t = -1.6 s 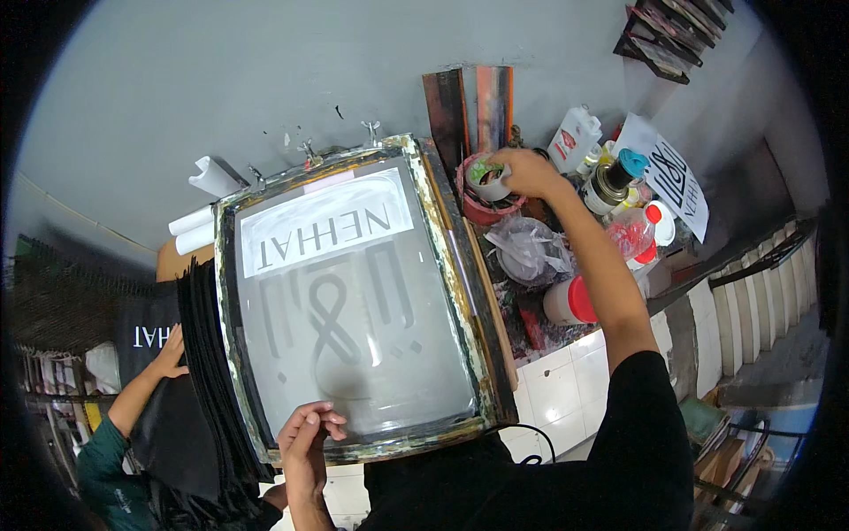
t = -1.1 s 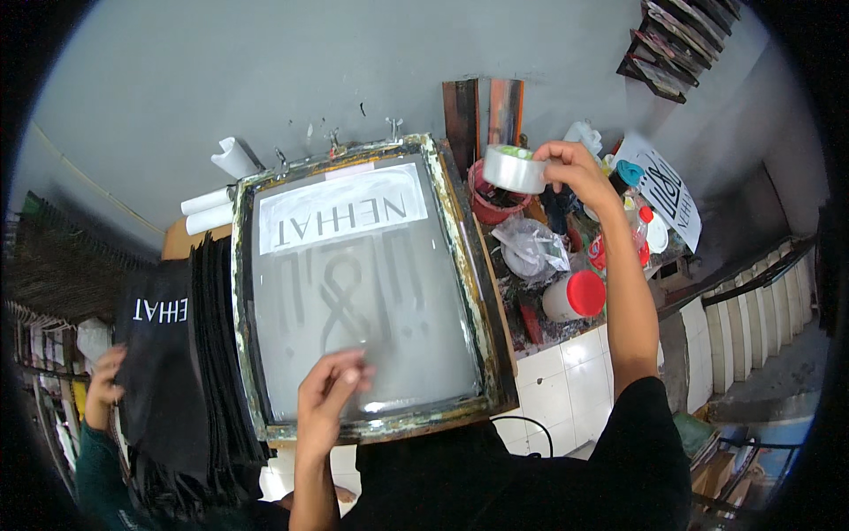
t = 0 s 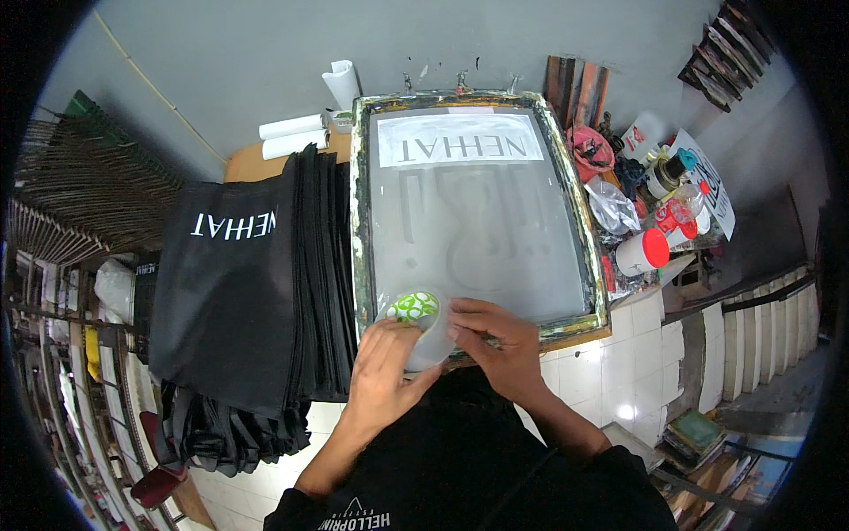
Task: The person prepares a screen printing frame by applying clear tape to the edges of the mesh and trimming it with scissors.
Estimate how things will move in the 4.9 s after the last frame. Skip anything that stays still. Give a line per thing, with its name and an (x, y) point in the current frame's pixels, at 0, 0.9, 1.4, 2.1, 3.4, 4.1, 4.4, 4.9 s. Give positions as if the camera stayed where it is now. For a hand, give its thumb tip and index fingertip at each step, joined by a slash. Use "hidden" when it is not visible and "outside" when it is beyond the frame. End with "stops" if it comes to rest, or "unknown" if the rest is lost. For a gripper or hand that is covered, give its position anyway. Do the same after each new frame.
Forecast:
roll of clear tape: (421, 327) (398, 337) (392, 287) (372, 263) (355, 265) (355, 269) (364, 262) (359, 261)
red utility knife: (608, 272) (608, 272) (608, 272) (608, 272) (608, 272) (620, 289) (591, 223) (411, 215)
left hand: (435, 363)/(422, 330) (411, 373)/(395, 345) (387, 297)/(386, 295) (365, 260)/(370, 263) (341, 248)/(338, 233) (345, 248)/(350, 239) (358, 241)/(362, 240) (355, 237)/(366, 245)
right hand: (455, 334)/(453, 317) (428, 325)/(431, 315) (403, 245)/(405, 245) (368, 106)/(362, 96) (618, 151)/(619, 155) (615, 265)/(619, 266) (588, 202)/(572, 203) (425, 224)/(419, 223)

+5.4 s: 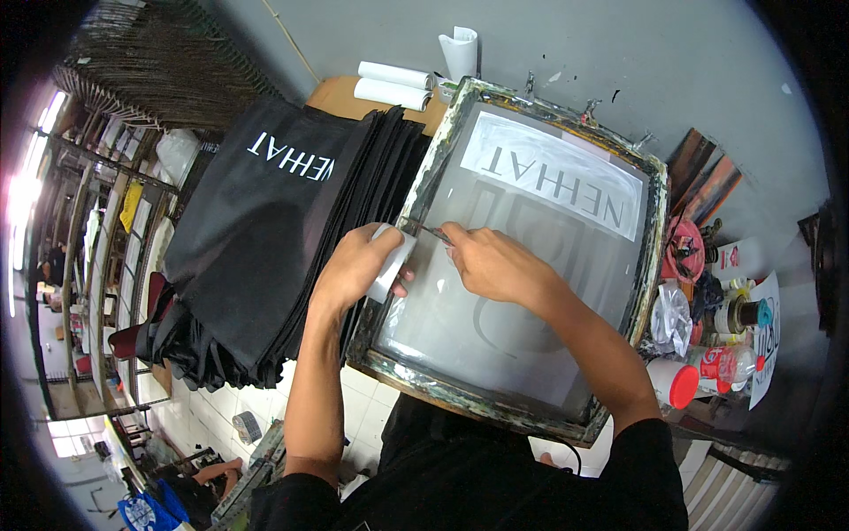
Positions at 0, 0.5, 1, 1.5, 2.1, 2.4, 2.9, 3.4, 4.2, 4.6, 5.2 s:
roll of clear tape: (390, 263) (388, 264) (380, 270) (462, 319) (601, 361) (618, 365) (629, 389) (630, 382) (640, 322) (644, 321) (632, 364)
red utility knife: (440, 236) (430, 225) (404, 175) (571, 255) (664, 305) (690, 304) (680, 344) (692, 335) (670, 160) (676, 156) (659, 152)
strip of clear tape: hidden hidden hidden hidden hidden hidden hidden hidden (671, 241) (674, 237) (661, 260)
left hand: (398, 235)/(406, 248) (396, 232)/(405, 249) (376, 236)/(393, 244) (441, 284)/(484, 279) (606, 346)/(611, 322) (618, 355)/(625, 322) (612, 411)/(641, 370) (616, 403)/(631, 350) (647, 318)/(625, 286) (651, 317)/(630, 285) (644, 355)/(616, 330)
right hand: (458, 254)/(455, 240) (443, 245)/(447, 230) (416, 212)/(428, 181) (534, 240)/(527, 257) (634, 318)/(629, 320) (660, 302)/(650, 307) (652, 345)/(637, 359) (655, 337)/(651, 337) (652, 164)/(658, 165) (652, 159)/(655, 161) (640, 155)/(640, 152)

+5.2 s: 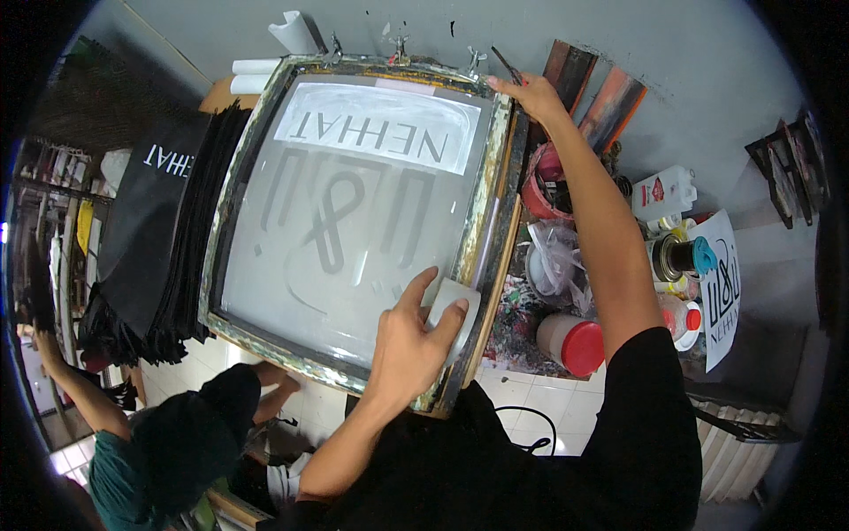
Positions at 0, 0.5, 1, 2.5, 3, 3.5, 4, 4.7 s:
roll of clear tape: (452, 319) (454, 328) (447, 324) (435, 320) (406, 369) (317, 383) (171, 308) (159, 229)
red utility knife: (515, 74) (541, 90) (513, 259) (483, 208) (484, 204) (532, 355) (583, 178) (555, 190)
left hand: (460, 307)/(432, 277) (470, 317)/(440, 288) (471, 313)/(428, 287) (460, 289)/(431, 275) (434, 352)/(427, 321) (330, 401)/(311, 327) (179, 329)/(165, 261) (162, 249)/(163, 209)
right hand: (488, 82)/(506, 84) (534, 103)/(547, 102) (521, 278)/(523, 260) (467, 238)/(501, 209) (472, 237)/(502, 211) (539, 342)/(528, 343) (610, 181)/(614, 175) (575, 215)/(584, 202)

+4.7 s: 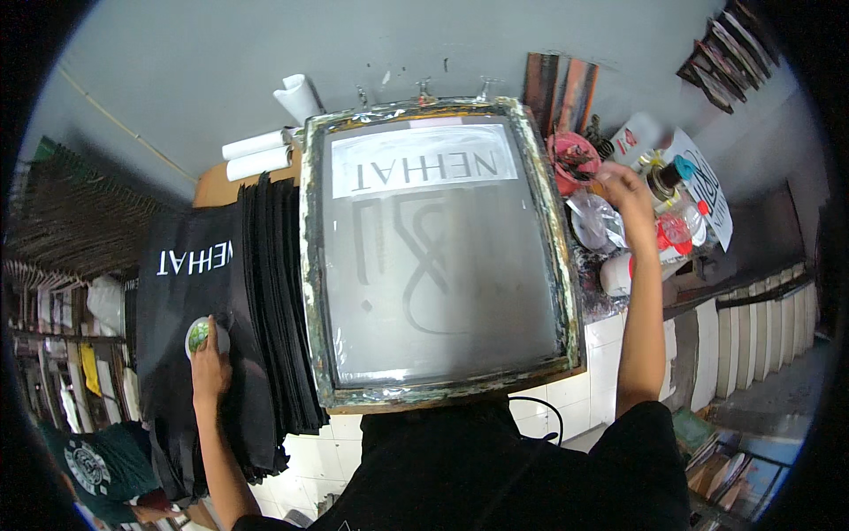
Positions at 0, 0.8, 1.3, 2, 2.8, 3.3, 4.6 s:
strip of clear tape: (541, 179) (538, 167) (519, 167) (516, 185) (445, 216) (484, 209) (521, 183)
left hand: (216, 360)/(204, 317) (411, 188)/(400, 176) (496, 103)/(489, 112) (483, 81)/(486, 81) (397, 121)/(392, 104) (428, 109)/(429, 104) (494, 109)/(493, 109)
right hand: (601, 176)/(599, 165) (543, 227)/(547, 223) (543, 230)/(546, 231) (514, 289)/(525, 284) (487, 324)/(506, 324) (523, 318)/(533, 314) (547, 258)/(549, 261)

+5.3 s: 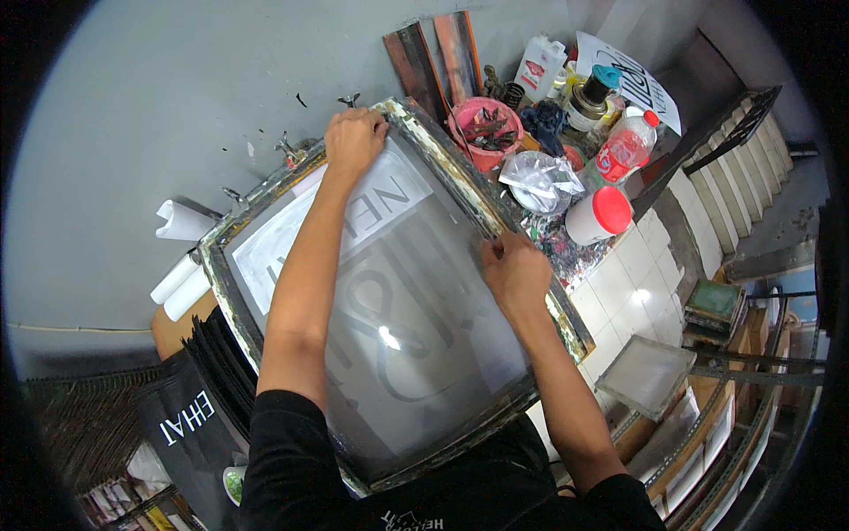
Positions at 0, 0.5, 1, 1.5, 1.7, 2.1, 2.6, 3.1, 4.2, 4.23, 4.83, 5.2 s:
left hand: (385, 125)/(378, 124) (386, 128)/(377, 127) (386, 129)/(379, 128) (381, 127)/(377, 123) (380, 127)/(374, 124) (378, 156)/(394, 141) (398, 168)/(399, 154) (415, 195)/(424, 165) (448, 244)/(451, 212) (447, 241)/(449, 209) (457, 246)/(451, 210) (461, 253)/(457, 214)
right hand: (487, 244)/(501, 249) (486, 245)/(496, 249) (484, 243)/(495, 250) (483, 244)/(493, 249) (480, 246)/(492, 250) (482, 243)/(492, 249) (482, 243)/(492, 247) (481, 242)/(492, 246) (474, 240)/(486, 241) (474, 240)/(486, 241) (475, 244)/(485, 244) (499, 266)/(499, 254)

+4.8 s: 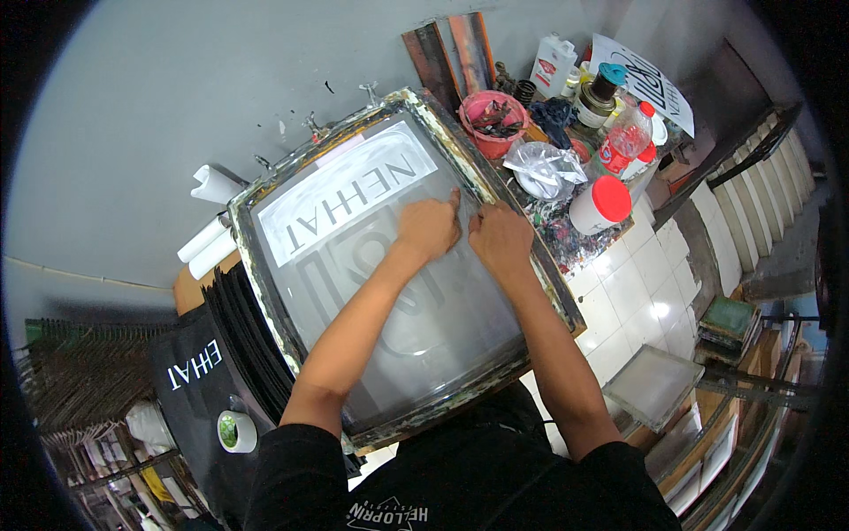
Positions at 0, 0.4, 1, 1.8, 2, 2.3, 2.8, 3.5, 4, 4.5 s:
left hand: (459, 220)/(456, 189) (463, 228)/(462, 193) (459, 231)/(465, 207) (449, 204)/(446, 202) (443, 190)/(434, 189) (417, 154)/(430, 151) (362, 105)/(407, 108) (398, 142)/(420, 156) (449, 208)/(470, 213) (422, 212)/(417, 213)
right hand: (475, 219)/(485, 221) (493, 239)/(496, 229) (508, 249)/(508, 232) (506, 249)/(504, 233) (508, 252)/(504, 237) (510, 253)/(505, 238) (513, 254)/(510, 241) (512, 253)/(509, 238) (508, 251)/(503, 237) (508, 249)/(503, 235)

